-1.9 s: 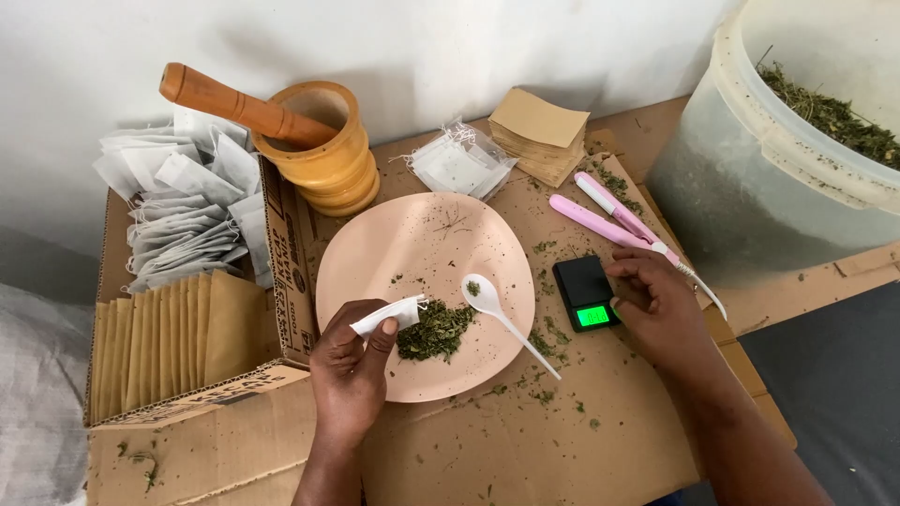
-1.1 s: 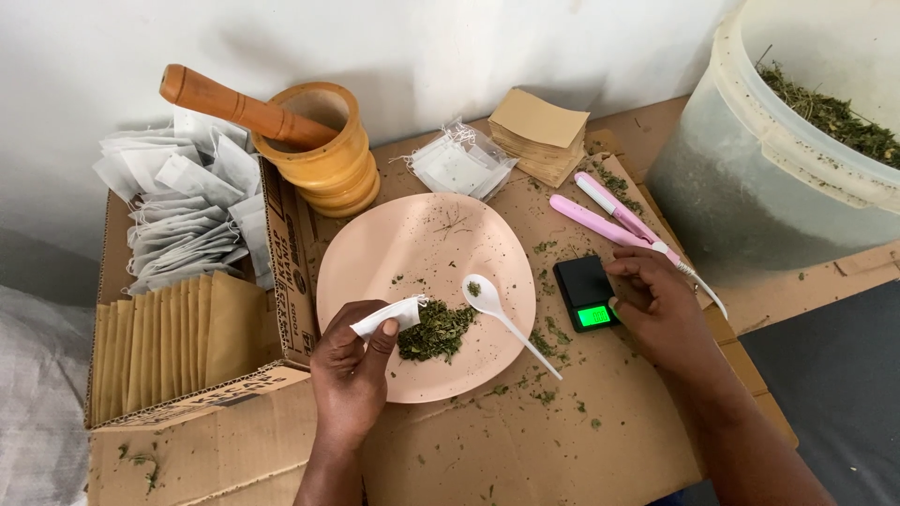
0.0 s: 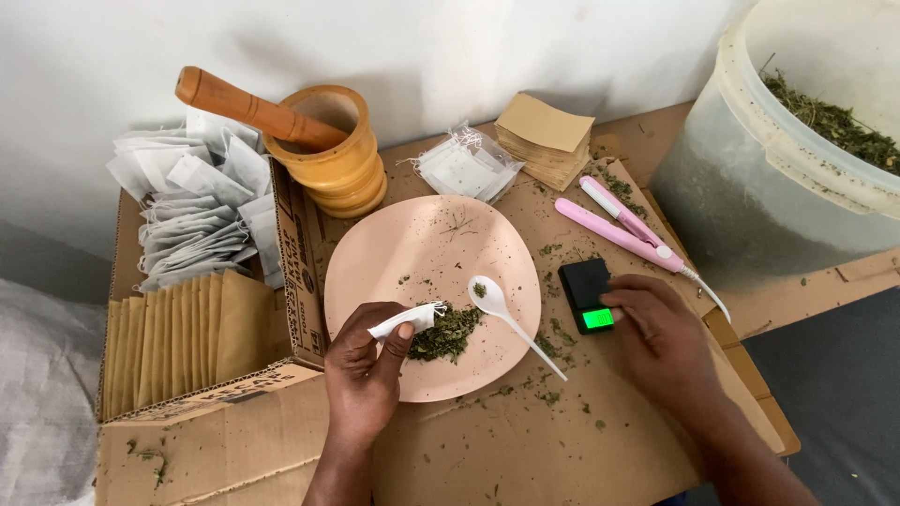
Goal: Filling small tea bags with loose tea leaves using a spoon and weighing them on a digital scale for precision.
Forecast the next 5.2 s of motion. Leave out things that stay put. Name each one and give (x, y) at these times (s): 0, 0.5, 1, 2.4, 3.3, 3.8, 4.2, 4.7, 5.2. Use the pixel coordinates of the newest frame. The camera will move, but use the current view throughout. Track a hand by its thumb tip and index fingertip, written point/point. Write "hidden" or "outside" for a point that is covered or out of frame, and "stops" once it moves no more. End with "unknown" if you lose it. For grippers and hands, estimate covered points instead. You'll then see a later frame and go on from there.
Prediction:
small white tea bag: (406, 320) (405, 321) (405, 320) (404, 320) (404, 319) (414, 325) (422, 342) (565, 261) (595, 265)
left hand: (407, 327)/(416, 315) (409, 326)/(419, 315) (408, 326)/(416, 314) (407, 326)/(416, 314) (406, 325)/(414, 315) (418, 329)/(426, 318) (434, 344)/(432, 332) (423, 339)/(426, 323) (424, 338)/(425, 320)
right hand: (619, 314)/(605, 297) (632, 318)/(614, 290) (633, 314)/(605, 290) (649, 316)/(619, 307) (649, 318)/(618, 309) (561, 337)/(553, 312) (425, 345)/(419, 331) (579, 243)/(566, 232) (601, 242)/(586, 241)

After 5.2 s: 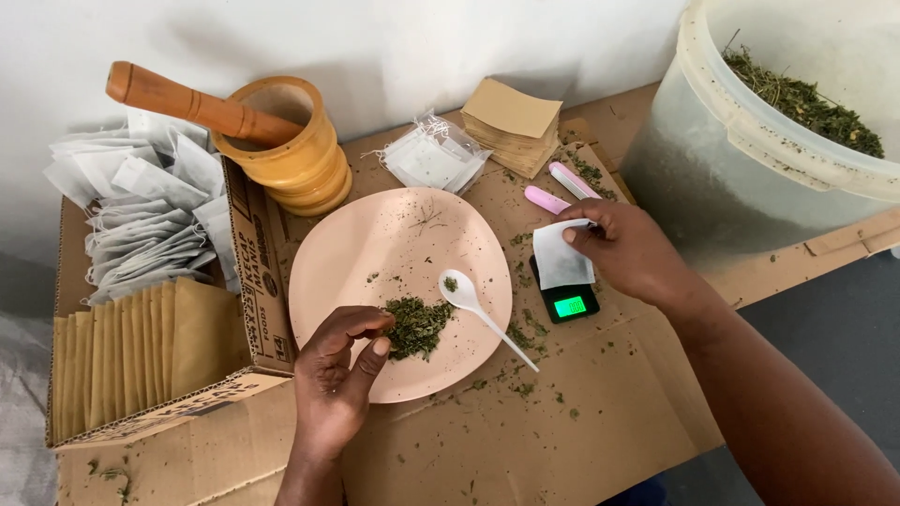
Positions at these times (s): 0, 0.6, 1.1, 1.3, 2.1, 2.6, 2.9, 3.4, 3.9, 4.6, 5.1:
right hand: (567, 230)/(553, 230) (577, 235)/(562, 209) (639, 222)/(639, 207) (637, 227)/(635, 213) (634, 229)/(633, 214) (635, 229)/(632, 215) (635, 228)/(631, 215) (634, 229)/(632, 216) (633, 228)/(630, 214) (558, 228)/(553, 228) (554, 226)/(552, 232)

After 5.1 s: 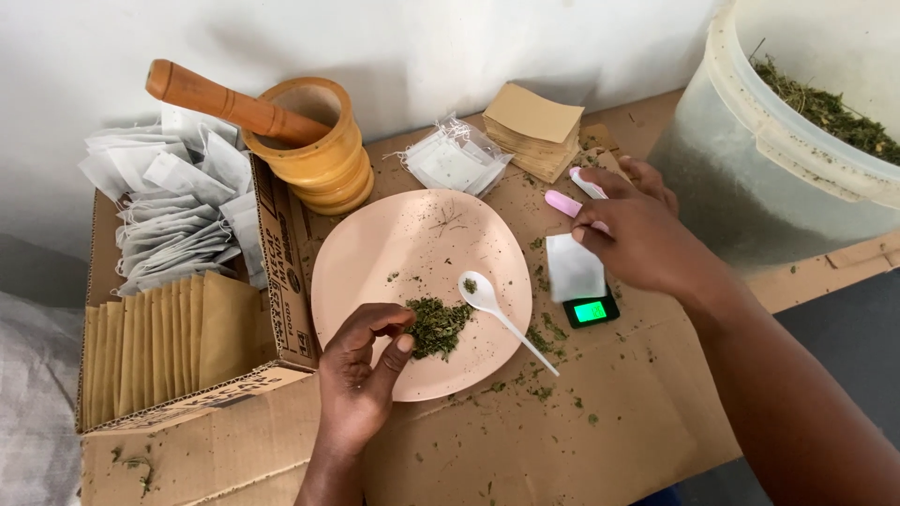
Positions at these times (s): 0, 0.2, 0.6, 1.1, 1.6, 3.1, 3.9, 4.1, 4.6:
small white tea bag: (575, 266) (519, 255) (400, 313) (397, 325) (398, 324) (412, 341) (413, 335) (404, 327) (417, 328)
white plastic spoon: (501, 315) (501, 315) (501, 315) (501, 315) (504, 316) (495, 290) (513, 277) (510, 295) (487, 312)
left hand: (410, 336)/(409, 316) (413, 332)/(410, 311) (416, 343)/(382, 294) (397, 326)/(377, 304) (387, 325)/(372, 302) (404, 329)/(400, 301) (402, 329)/(395, 300) (393, 325)/(383, 303) (404, 330)/(395, 313)
right hand: (577, 231)/(573, 237) (533, 251)/(533, 249) (401, 314)/(421, 309) (479, 306)/(481, 284) (521, 360)/(531, 329) (545, 299)/(538, 286) (561, 287)/(556, 276) (545, 317)/(541, 303) (524, 357)/(524, 330)

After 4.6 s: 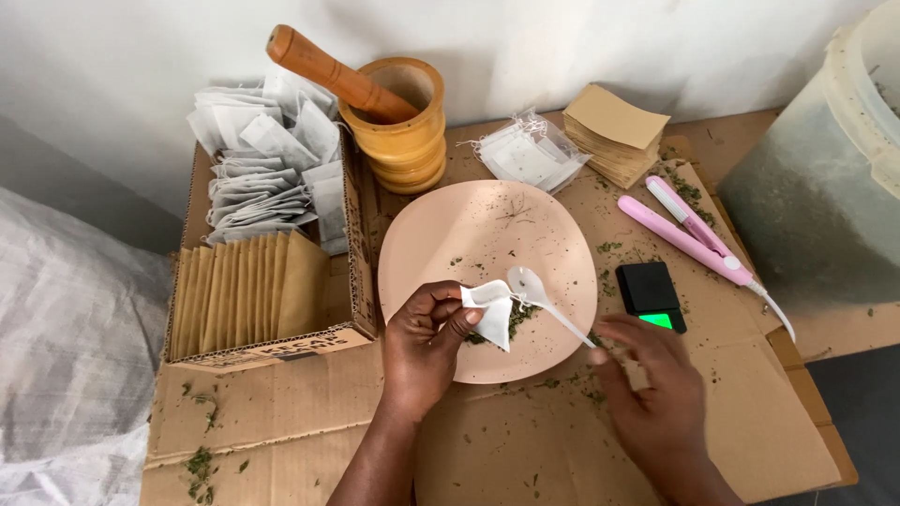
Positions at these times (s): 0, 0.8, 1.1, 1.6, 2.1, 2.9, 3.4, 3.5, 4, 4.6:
small white tea bag: (489, 312) (511, 334) (488, 308) stops
left hand: (475, 312)/(468, 295) (499, 330)/(508, 314) (475, 313)/(475, 303) (468, 309)/(466, 300) stops
right hand: (596, 355)/(599, 328) (536, 335)/(527, 325) (644, 299)/(632, 283) (696, 289)/(657, 284) (691, 286)/(657, 283) (702, 288)/(659, 283) (685, 309)/(685, 273) (686, 310)/(684, 274) (685, 314)/(682, 276) (702, 293)/(705, 268)

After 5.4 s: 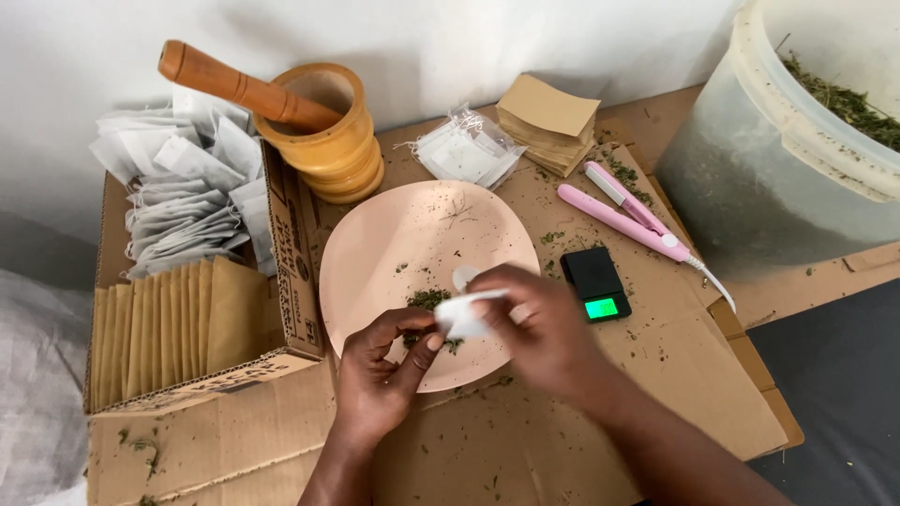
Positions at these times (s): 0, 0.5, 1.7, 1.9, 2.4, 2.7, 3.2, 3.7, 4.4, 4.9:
small white tea bag: (464, 313) (610, 257) (592, 260) stops
right hand: (475, 306)/(465, 301) (620, 234)/(611, 218) (646, 227)/(649, 209) (651, 229)/(654, 211) (655, 227)/(656, 213) (654, 227)/(656, 212) (655, 227)/(657, 212) (653, 228)/(656, 213) (653, 228)/(655, 215) (617, 241)/(612, 234)

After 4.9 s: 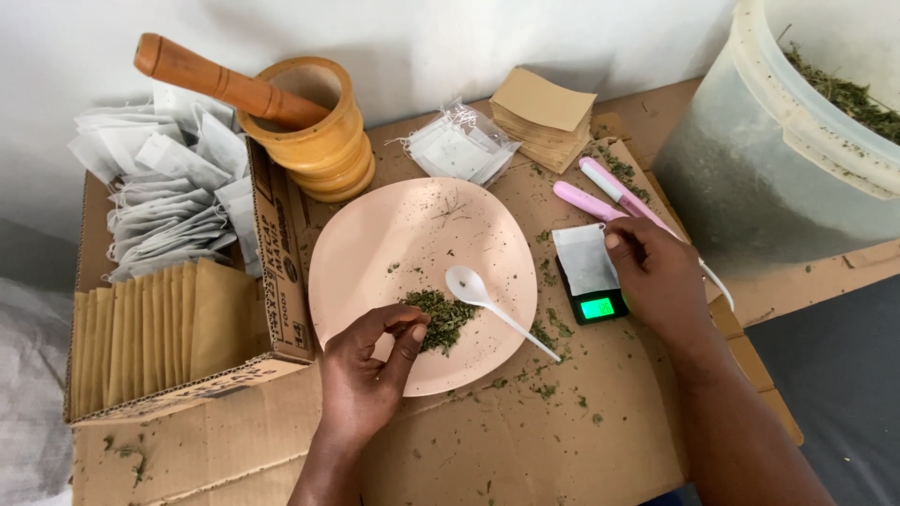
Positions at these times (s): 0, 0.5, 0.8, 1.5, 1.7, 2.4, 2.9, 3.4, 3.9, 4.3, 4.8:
small white tea bag: (586, 259) (588, 256) (584, 225) (385, 315) (383, 313) (386, 316) (388, 317) stops
left hand: (419, 325)/(421, 315) (417, 325)/(419, 315) (423, 328)/(421, 302) (379, 318)/(379, 302) (375, 317)/(376, 302) (382, 317)/(385, 306) (383, 318)/(386, 306) (385, 318)/(389, 307) stops
right hand: (612, 237)/(608, 230) (614, 224)/(597, 225) (632, 248)/(610, 230) (586, 282)/(568, 259) (630, 272)/(601, 261) (618, 279)/(595, 269) (620, 279)/(595, 270) (629, 288)/(617, 253) (629, 295)/(614, 252) (633, 297)/(610, 254) (630, 282)/(624, 247)

